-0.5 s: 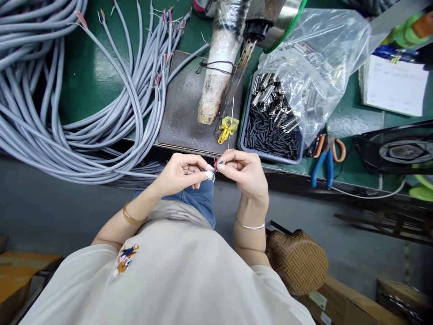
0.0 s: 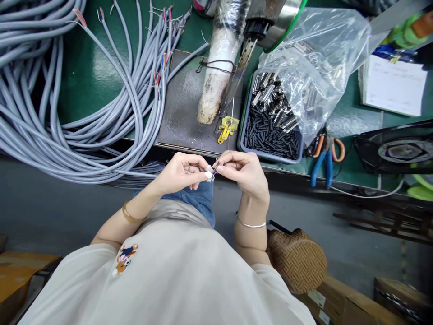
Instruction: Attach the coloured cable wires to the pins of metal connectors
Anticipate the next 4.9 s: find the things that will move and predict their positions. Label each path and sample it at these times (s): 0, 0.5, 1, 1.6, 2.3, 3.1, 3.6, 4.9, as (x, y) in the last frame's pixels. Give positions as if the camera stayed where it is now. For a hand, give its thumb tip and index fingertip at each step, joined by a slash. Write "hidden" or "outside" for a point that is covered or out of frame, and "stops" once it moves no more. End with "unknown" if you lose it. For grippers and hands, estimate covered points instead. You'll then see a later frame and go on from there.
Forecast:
grey cable with coloured wire ends: (212, 170) (211, 167) (212, 159) (211, 160) (212, 163) (205, 159) (207, 162) (210, 169)
left hand: (218, 181)/(210, 176) (216, 174)/(209, 168) (223, 167)/(214, 166) (214, 162)/(208, 168) (215, 166)/(205, 171) (211, 160)/(200, 163) (215, 164)/(203, 167) (214, 172)/(211, 178)
right hand: (212, 169)/(215, 169) (211, 163)/(212, 165) (213, 158)/(215, 161) (243, 150)/(235, 165) (249, 147)/(237, 161) (226, 159)/(220, 157) (216, 161)/(214, 165) (222, 167)/(228, 172)

